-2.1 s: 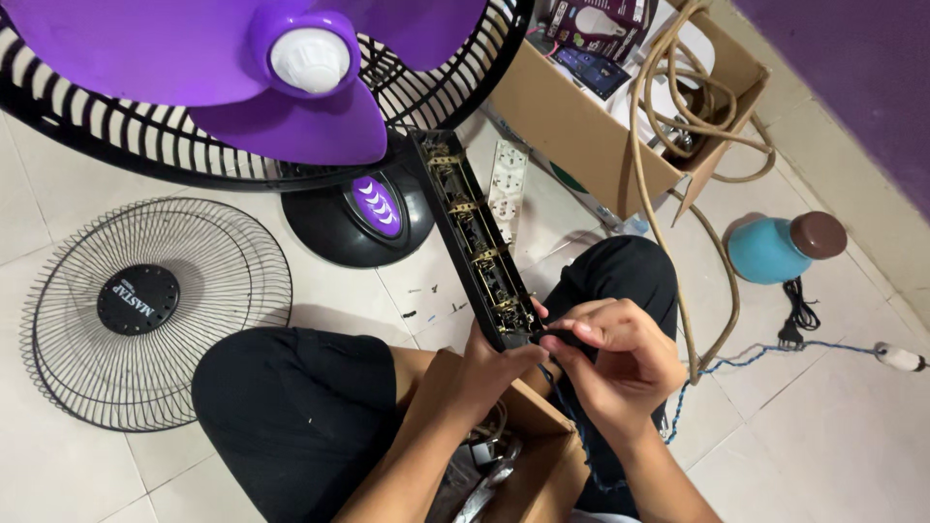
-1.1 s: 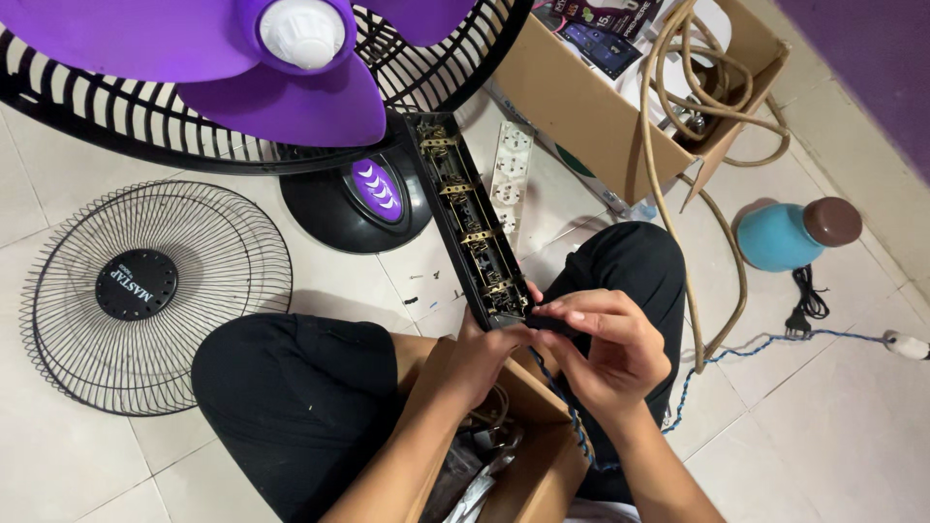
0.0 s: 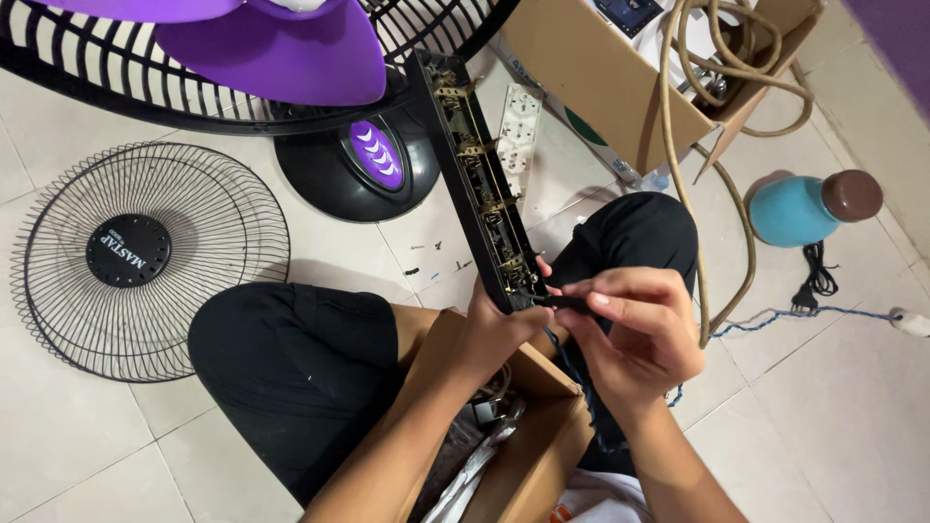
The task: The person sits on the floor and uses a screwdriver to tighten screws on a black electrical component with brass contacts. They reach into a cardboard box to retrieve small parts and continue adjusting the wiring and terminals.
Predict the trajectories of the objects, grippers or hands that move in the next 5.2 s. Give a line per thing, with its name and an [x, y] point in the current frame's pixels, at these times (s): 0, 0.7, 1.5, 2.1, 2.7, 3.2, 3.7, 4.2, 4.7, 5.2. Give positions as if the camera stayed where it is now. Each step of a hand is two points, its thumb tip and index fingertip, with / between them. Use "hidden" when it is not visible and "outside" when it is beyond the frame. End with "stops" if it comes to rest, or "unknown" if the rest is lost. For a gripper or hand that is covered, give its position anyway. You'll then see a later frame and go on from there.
black power strip base with brass contacts: [480, 183] [477, 186] [482, 187] [482, 187] [478, 180] [520, 111] [422, 161] [412, 202] [354, 229] [355, 235]
small black-handled screwdriver: [561, 302] [563, 300] [565, 296] [557, 302] [663, 267] [581, 260] [530, 255] [495, 218] [452, 172] [398, 115]
blue twisted power cord with white plug: [677, 395] [690, 372] [686, 381] [683, 380] [653, 426] [754, 397] [745, 399] [655, 437] [624, 436] [543, 396]
left hand: [549, 311]/[544, 270] [554, 307]/[543, 272] [560, 311]/[546, 272] [555, 314]/[548, 275] [550, 312]/[545, 273] [515, 255]/[474, 169] [487, 276]/[444, 213] [496, 317]/[480, 243] [461, 316]/[417, 239] [475, 325]/[427, 244]
right hand: [565, 307]/[597, 292] [576, 292]/[600, 295] [558, 300]/[591, 291] [557, 310]/[582, 291] [694, 236]/[687, 223] [519, 228]/[491, 222] [537, 203]/[515, 186] [479, 232]/[474, 233] [473, 219]/[454, 205] [392, 118]/[425, 12]

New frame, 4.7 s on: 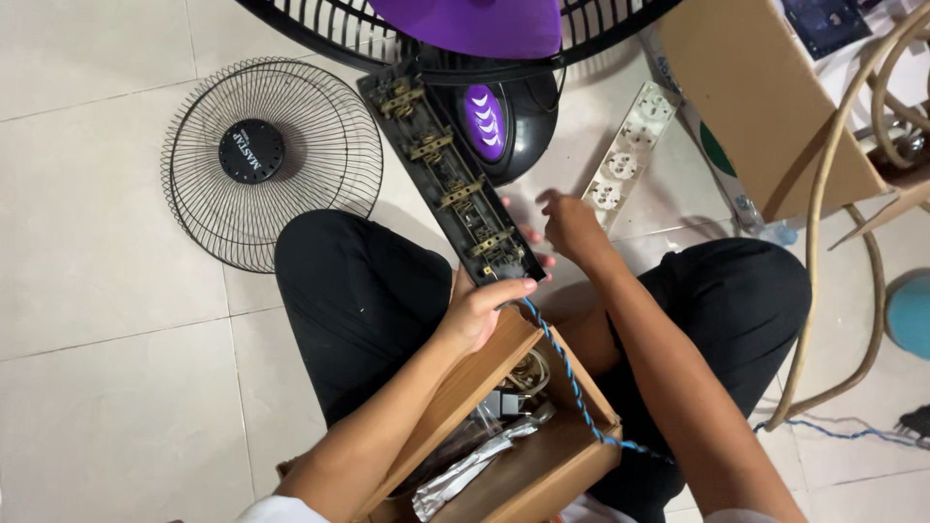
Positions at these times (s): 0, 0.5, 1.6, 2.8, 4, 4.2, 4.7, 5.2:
black power strip base with brass contacts: [452, 177] [455, 181] [414, 170] [429, 146] [433, 143] [434, 138] [422, 139] [422, 137]
small black-handled screwdriver: [561, 150] [532, 79] [561, 357] [758, 308] [769, 259] [780, 263] [767, 248] [761, 249]
blue twisted power cord with white plug: [654, 455] [584, 388] [718, 468] [682, 434] [685, 430] [683, 432] [674, 433] [675, 432]
left hand: [525, 289]/[504, 205] [539, 300]/[516, 211] [529, 295]/[489, 202] [517, 294]/[498, 199] [511, 289]/[494, 193] [510, 289]/[493, 191] [505, 288]/[486, 196] [502, 288]/[483, 195]
right hand: [554, 210]/[540, 191] [522, 82]/outside [551, 362]/[563, 357] [823, 287]/[797, 255] [788, 280]/[741, 279] [799, 275]/[740, 315] [757, 269]/[741, 249] [753, 276]/[721, 278]

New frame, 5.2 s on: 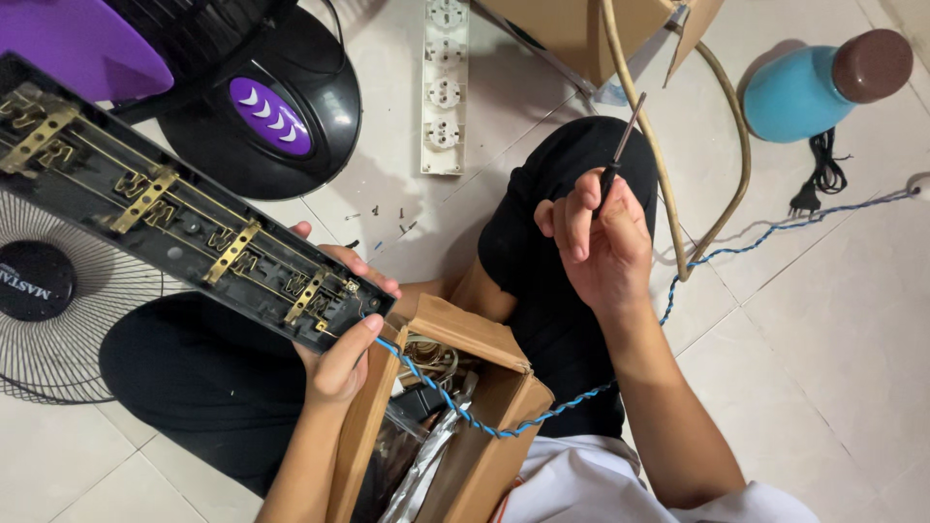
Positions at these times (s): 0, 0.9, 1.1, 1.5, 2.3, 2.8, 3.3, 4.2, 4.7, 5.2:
small black-handled screwdriver: [618, 154] [609, 155] [610, 156] [605, 158] [610, 158] [558, 187] [572, 165] [587, 154] [598, 187] [593, 197]
right hand: [622, 186]/[592, 203] [620, 184]/[604, 175] [621, 180]/[603, 175] [621, 181]/[604, 173] [622, 182]/[612, 179] [618, 205]/[602, 216] [645, 190]/[599, 230] [637, 189]/[602, 220] [644, 188]/[620, 246] [628, 195]/[612, 244]

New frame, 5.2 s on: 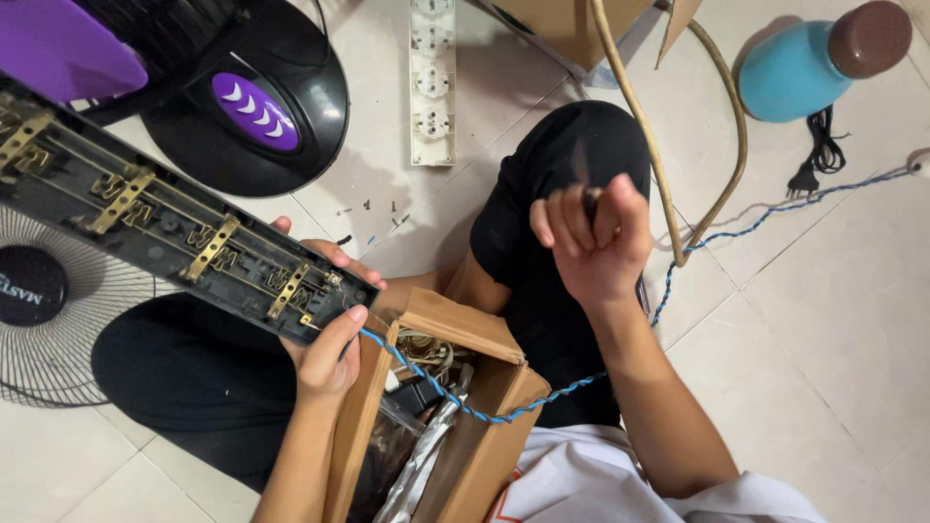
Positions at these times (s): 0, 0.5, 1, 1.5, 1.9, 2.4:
black power strip base with brass contacts: [150, 212] [189, 217] [166, 250] [179, 241] [172, 249] [176, 248]
small black-handled screwdriver: [587, 189] [551, 173] [408, 290] [366, 293] [310, 284] [286, 294]
blue twisted power cord with white plug: [596, 376] [519, 412] [485, 412] [463, 428] [430, 443] [421, 447]
left hand: [357, 311]/[286, 221] [355, 275]/[286, 215] [323, 319]/[264, 269] [232, 315]/[293, 242] [233, 316]/[281, 241] [232, 317]/[284, 247]
right hand: [622, 186]/[606, 237] [527, 231]/[521, 225] [416, 335]/[420, 348] [374, 318]/[395, 338] [318, 325]/[335, 328] [303, 335]/[303, 324]

